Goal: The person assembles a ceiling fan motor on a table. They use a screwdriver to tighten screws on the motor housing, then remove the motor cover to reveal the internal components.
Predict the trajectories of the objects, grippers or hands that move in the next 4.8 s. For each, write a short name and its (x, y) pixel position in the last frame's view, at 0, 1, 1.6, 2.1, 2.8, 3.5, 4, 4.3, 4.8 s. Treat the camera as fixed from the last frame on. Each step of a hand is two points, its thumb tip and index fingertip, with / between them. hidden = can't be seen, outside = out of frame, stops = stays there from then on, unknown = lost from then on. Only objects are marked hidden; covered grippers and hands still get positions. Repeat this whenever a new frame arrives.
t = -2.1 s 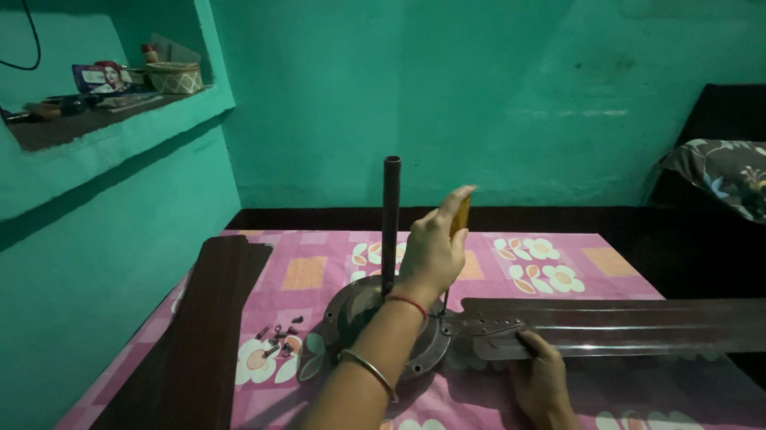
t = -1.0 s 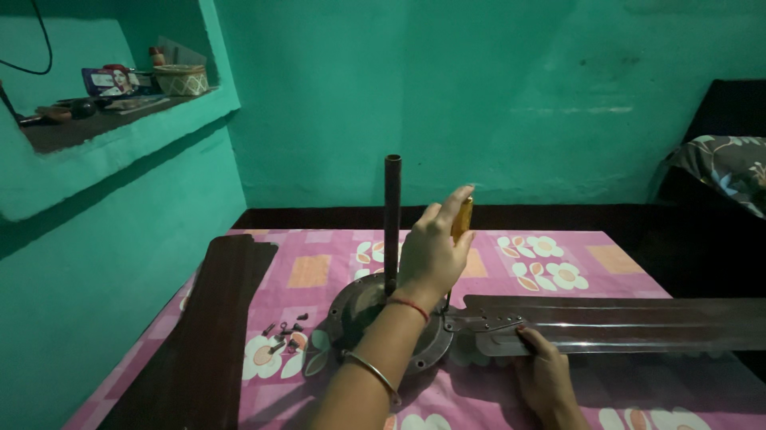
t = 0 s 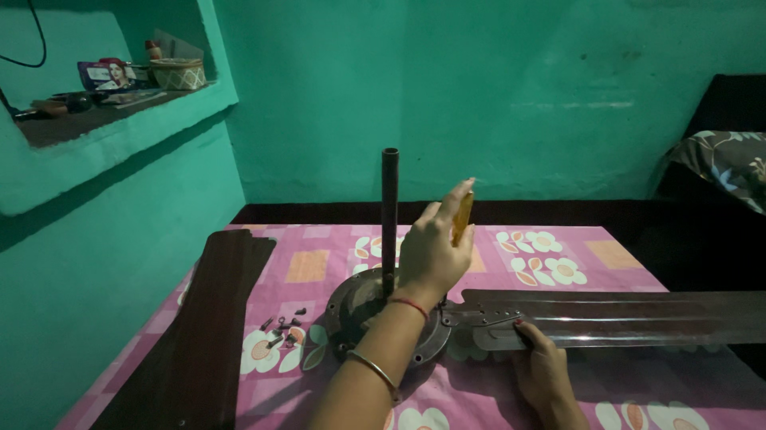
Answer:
left hand: (471, 230)/(469, 181) (462, 228)/(465, 177) (462, 227)/(463, 182) (468, 226)/(460, 179) (469, 227)/(459, 181) (460, 221)/(456, 168) (464, 221)/(450, 172) (463, 224)/(464, 173) (459, 224)/(453, 172)

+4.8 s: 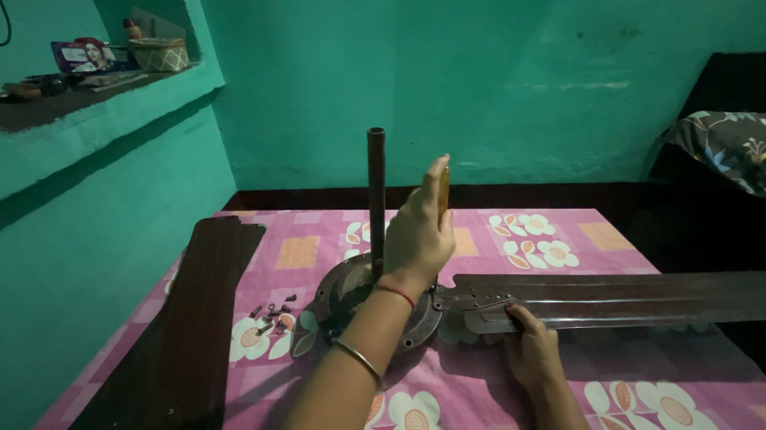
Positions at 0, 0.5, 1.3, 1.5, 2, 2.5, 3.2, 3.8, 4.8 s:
yellow-handled screwdriver: (443, 209) (446, 220) (441, 213) (427, 201) (446, 276) (436, 274) (288, 295) hidden (237, 400)
dark brown fan blade: (614, 300) (615, 302) (615, 302) (615, 301) (615, 303) (607, 312) (574, 299) (534, 267) (166, 153)
left hand: (452, 206)/(445, 152) (450, 220)/(448, 159) (453, 212)/(441, 156) (434, 197)/(406, 148) (434, 288)/(437, 283) (438, 281)/(434, 274) (312, 289)/(310, 293) (307, 313)/(299, 317) (135, 247)/(139, 264)
right hand: (511, 309)/(509, 309) (513, 311)/(509, 307) (513, 307)/(509, 307) (513, 307)/(509, 308) (513, 311)/(508, 311) (508, 327)/(513, 310) (526, 313)/(515, 315) (531, 303)/(533, 297) (191, 299)/(213, 248)

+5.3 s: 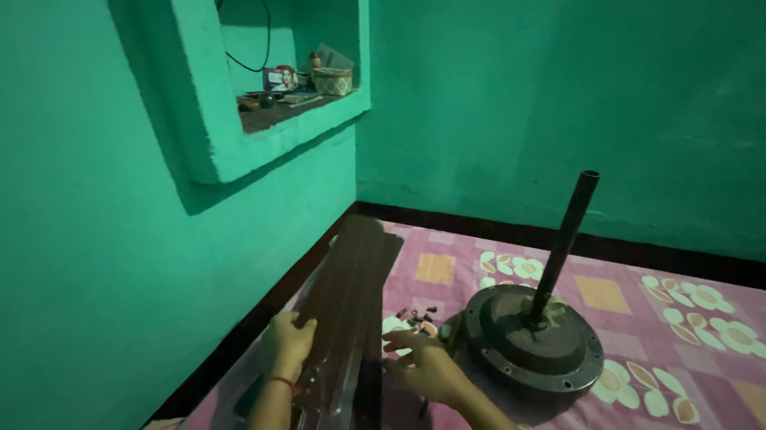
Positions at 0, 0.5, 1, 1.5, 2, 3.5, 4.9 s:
yellow-handled screwdriver: (438, 385) (438, 385) (457, 341) (540, 353) (495, 396) (507, 402) (507, 402)
left hand: (314, 321)/(303, 319) (380, 311)/(375, 306) (453, 366)/(448, 350) (493, 363)/(503, 356) (462, 391)/(468, 387) (556, 292)/(558, 284) (534, 288)/(533, 284)
right hand: (390, 367)/(386, 336) (453, 382)/(447, 360) (547, 379)/(545, 356) (549, 369)/(573, 346) (533, 422)/(526, 403) (590, 365)/(598, 342) (562, 289)/(554, 298)

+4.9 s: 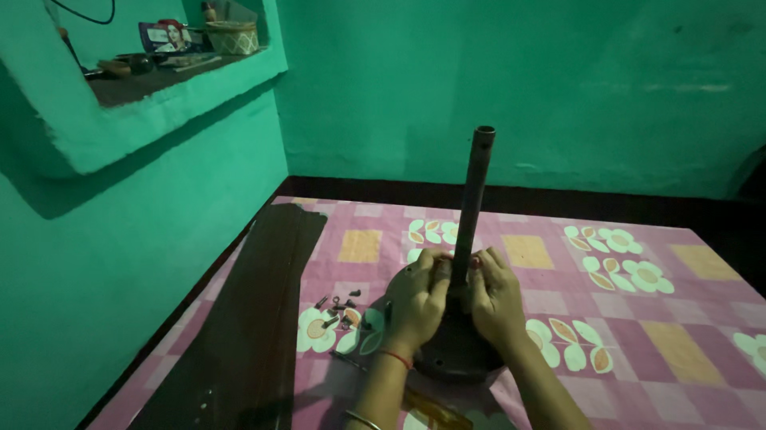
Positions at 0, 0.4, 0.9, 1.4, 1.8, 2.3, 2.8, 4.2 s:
right hand: (475, 262)/(469, 272) (472, 270)/(469, 264) (479, 271)/(476, 275) (481, 266)/(471, 255) (472, 273)/(468, 263) (476, 267)/(471, 261) (471, 272)/(470, 259) (475, 272)/(474, 255)

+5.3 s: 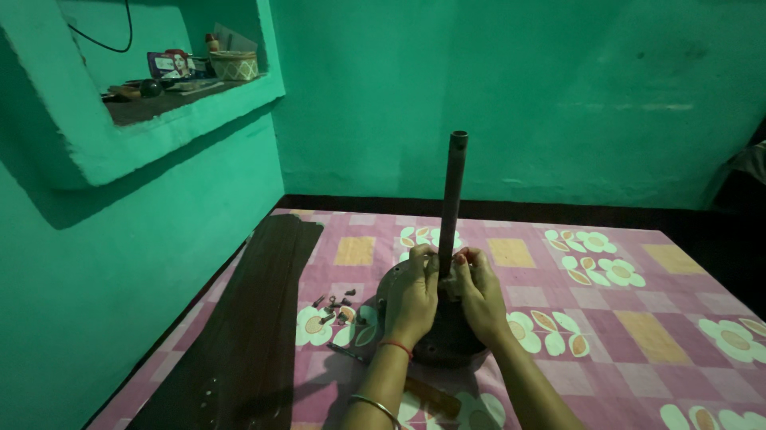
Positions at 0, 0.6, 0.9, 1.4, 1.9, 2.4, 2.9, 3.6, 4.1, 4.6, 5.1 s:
left hand: (437, 259)/(432, 251) (434, 260)/(436, 253) (436, 261)/(430, 254) (435, 261)/(434, 256) (435, 262)/(435, 256) (435, 263)/(434, 255) (435, 261)/(434, 255) (435, 261)/(435, 255) (434, 262)/(432, 257) (433, 262)/(431, 255) (365, 269)/(379, 269)
right hand: (459, 259)/(454, 256) (463, 262)/(458, 256) (460, 263)/(455, 256) (461, 262)/(457, 253) (458, 259)/(451, 256) (461, 264)/(456, 251) (464, 260)/(457, 255) (466, 270)/(464, 247) (465, 269)/(462, 252) (473, 263)/(469, 251) (457, 270)/(457, 264)

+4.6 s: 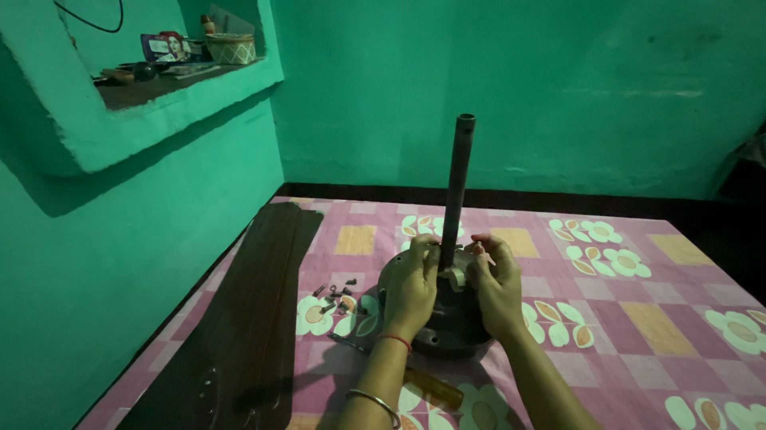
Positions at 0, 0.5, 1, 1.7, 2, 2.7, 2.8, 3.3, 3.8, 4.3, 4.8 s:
yellow-handled screwdriver: (408, 374) (408, 374) (408, 374) (408, 374) (408, 374) (408, 374) (384, 360) (446, 334) (503, 309) (508, 329) (508, 332)
left hand: (436, 250)/(434, 243) (365, 257)/(380, 257) (335, 275)/(334, 281) (335, 281)/(336, 284) (390, 275)/(382, 277) (395, 278)/(396, 265) (393, 277)/(398, 266) (408, 273)/(406, 263) (451, 282)/(446, 268) (452, 281)/(450, 261) (443, 277)/(447, 266)
right hand: (476, 251)/(472, 239) (460, 258)/(460, 252) (411, 296)/(402, 282) (358, 317)/(353, 309) (411, 325)/(407, 312) (406, 392)/(402, 370) (413, 406)/(396, 370) (518, 390)/(520, 373) (513, 327)/(512, 303) (529, 357)/(523, 332) (525, 360)/(523, 333)

